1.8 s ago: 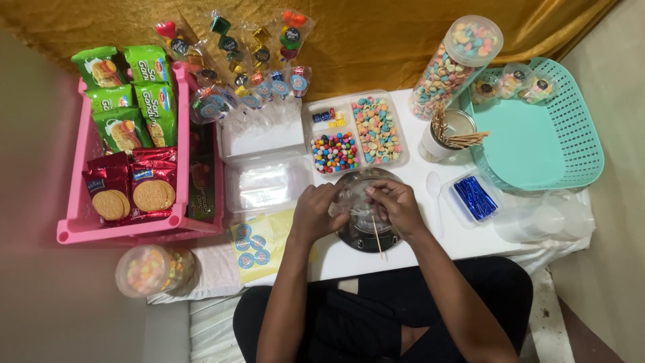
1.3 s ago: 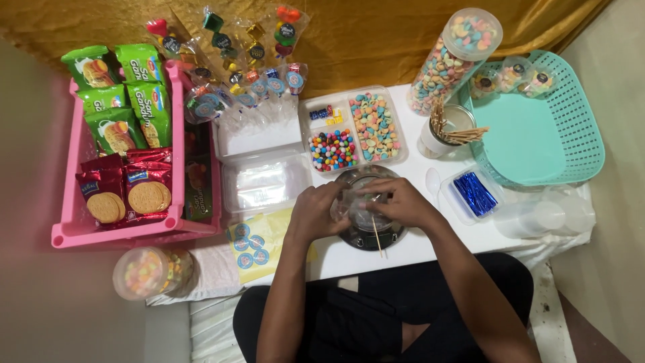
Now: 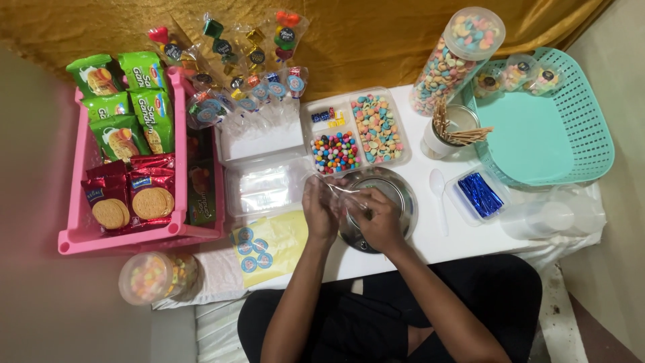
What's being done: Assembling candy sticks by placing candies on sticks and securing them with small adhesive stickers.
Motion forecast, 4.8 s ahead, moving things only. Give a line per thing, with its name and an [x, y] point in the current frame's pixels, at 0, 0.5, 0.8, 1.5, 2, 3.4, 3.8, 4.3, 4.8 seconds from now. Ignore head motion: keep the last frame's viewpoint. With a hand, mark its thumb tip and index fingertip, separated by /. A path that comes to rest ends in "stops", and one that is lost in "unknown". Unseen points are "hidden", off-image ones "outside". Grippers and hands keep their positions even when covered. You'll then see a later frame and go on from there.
small clear plastic bag: [341, 195] [344, 196] [341, 194] [328, 187] [333, 192] [350, 197] [356, 204] [369, 207] [369, 208]
left hand: [311, 180]/[325, 180] [322, 180]/[326, 177] [339, 181]/[329, 170] [331, 175]/[323, 167] [331, 178]/[329, 170] [344, 188]/[347, 175] [359, 200]/[366, 183] [356, 191]/[365, 177] [376, 196]/[380, 202]
right hand: [346, 204]/[346, 198] [341, 210]/[346, 189] [357, 216]/[357, 210] [384, 229]/[398, 231] [375, 217]/[388, 212] [377, 231]/[375, 232] [375, 227]/[381, 225] [379, 226]/[380, 232] [380, 225]/[381, 232]

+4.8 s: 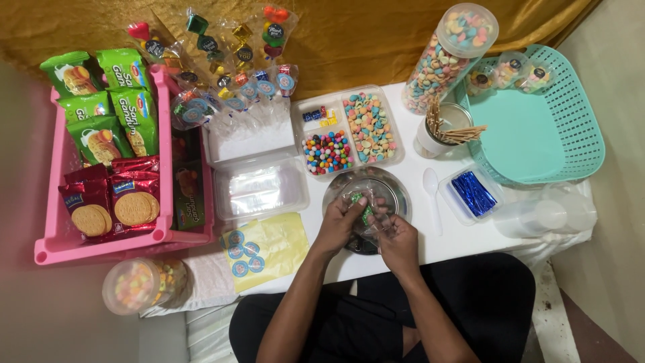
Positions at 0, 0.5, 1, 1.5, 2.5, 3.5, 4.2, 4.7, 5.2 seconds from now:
green candy on a wooden stick: [363, 209] [363, 207] [361, 205] [360, 203] [350, 194] [362, 189] [365, 185] [360, 185] [365, 181]
small clear plastic bag: [363, 208] [364, 209] [364, 208] [362, 207] [353, 198] [362, 193] [365, 189] [360, 189] [364, 185]
left hand: [370, 195]/[373, 201] [368, 202]/[369, 211] [369, 205]/[368, 213] [376, 197]/[372, 207] [359, 194]/[362, 199] [368, 205]/[366, 224] [365, 201]/[372, 222] [348, 196]/[361, 208] [361, 198]/[369, 208]
right hand: [374, 224]/[375, 231] [370, 224]/[373, 223] [371, 218]/[371, 222] [372, 219]/[370, 224] [374, 222]/[376, 220] [377, 221]/[380, 220] [368, 184]/[367, 187] [366, 183]/[366, 183] [361, 182]/[360, 180]

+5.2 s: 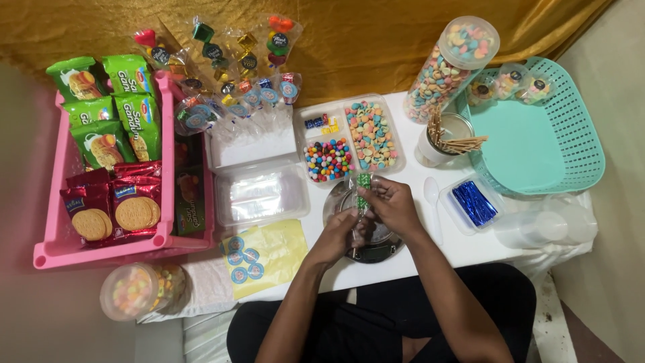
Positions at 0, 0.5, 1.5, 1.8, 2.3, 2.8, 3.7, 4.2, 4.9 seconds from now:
green candy on a wooden stick: [364, 193] [359, 195] [361, 186] [354, 179] [358, 184] [357, 185] [352, 182] stops
small clear plastic bag: [363, 197] [359, 197] [361, 186] [354, 179] [358, 183] [357, 185] [352, 182] stops
left hand: [360, 209]/[368, 220] [359, 215]/[369, 217] [352, 204]/[360, 217] [350, 196]/[358, 213] [351, 203]/[366, 218] [350, 201]/[360, 216] [348, 199]/[358, 212] stops
right hand: [360, 193]/[360, 191] [357, 191]/[359, 190] [357, 204]/[353, 203] [355, 198]/[353, 202] [353, 201]/[360, 206] [348, 204]/[352, 210] [474, 208]/[482, 201] stops

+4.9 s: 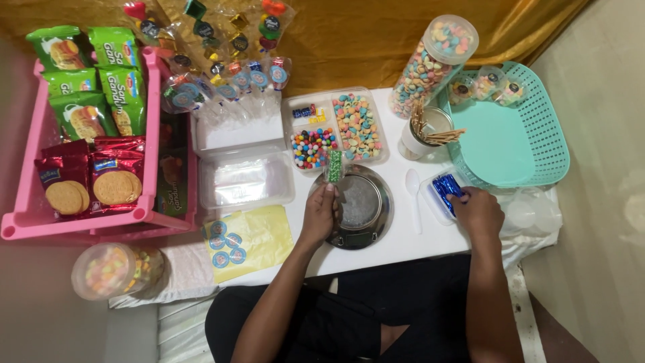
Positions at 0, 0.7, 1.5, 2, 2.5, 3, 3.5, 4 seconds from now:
green candy on a wooden stick: [335, 168] [335, 168] [334, 168] [346, 174] [344, 173] [346, 172] [372, 186] hidden
small clear plastic bag: [335, 168] [335, 168] [334, 168] [346, 173] [344, 173] [346, 172] [372, 186] hidden
blue metallic twist tie: hidden hidden [461, 191] [341, 194] [341, 191] [343, 191] [355, 195] hidden
left hand: [330, 185]/[339, 198] [329, 186]/[339, 199] [329, 185]/[338, 199] [336, 196]/[345, 210] [335, 189]/[344, 209] [337, 188]/[347, 208] [356, 195]/[354, 219] [338, 190]/[348, 210]
right hand: [453, 201]/[461, 196] [454, 203]/[456, 202] [458, 192]/[460, 191] [348, 194]/[349, 192] [348, 194]/[351, 192] [349, 193]/[349, 194] [356, 185]/[357, 187] [348, 189]/[351, 183]

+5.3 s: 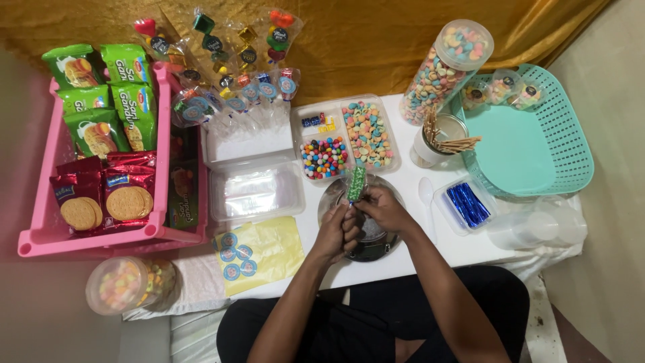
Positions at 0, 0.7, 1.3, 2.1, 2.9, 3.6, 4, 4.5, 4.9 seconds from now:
left hand: [344, 199]/[345, 216] [345, 198]/[346, 216] [341, 197]/[351, 216] [350, 200]/[355, 198] [353, 204]/[356, 206] [360, 205]/[358, 211] [353, 193]/[358, 206] [350, 200]/[354, 208] [361, 207]/[363, 212]
right hand: [355, 202]/[350, 202] [357, 203]/[359, 204] [352, 201]/[350, 199] [360, 202]/[360, 199] [356, 198]/[356, 196] [352, 187]/[346, 181] [391, 173]/[350, 187] [353, 200]/[350, 196] [360, 194]/[360, 196]

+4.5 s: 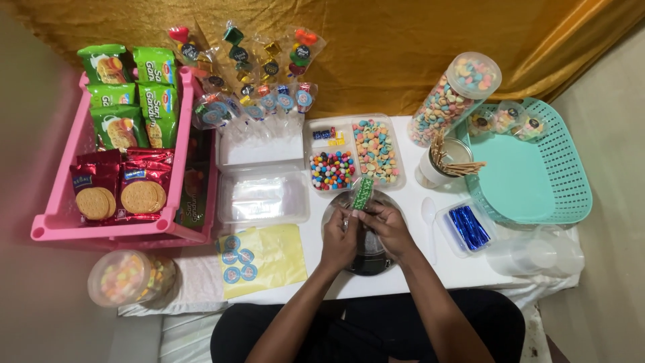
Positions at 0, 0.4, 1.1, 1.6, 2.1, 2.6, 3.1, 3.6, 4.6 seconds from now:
green candy on a wooden stick: [363, 195] [368, 190] [362, 212] stops
small clear plastic bag: [363, 195] [368, 191] [362, 216] [364, 224] stops
blue metallic twist tie: [356, 212] [363, 208] [362, 229] stops
round blue sticker: [232, 243] [232, 243] [232, 243] hidden hidden hidden hidden [246, 238] [267, 235]
left hand: [355, 213]/[358, 222] [365, 221]/[367, 226] [347, 224]/[345, 213] [241, 260]/[242, 250] [246, 245]/[246, 241] [250, 260]/[255, 249] [256, 259]/[254, 251] [254, 251]/[253, 245] [272, 239]/[275, 225]
right hand: [357, 213]/[355, 210] [364, 209]/[364, 211] [369, 231]/[378, 218] [381, 239]/[387, 228] [381, 240]/[385, 232] [383, 240]/[387, 234] [385, 240]/[388, 235] [387, 240]/[389, 235] [387, 243]/[392, 242]

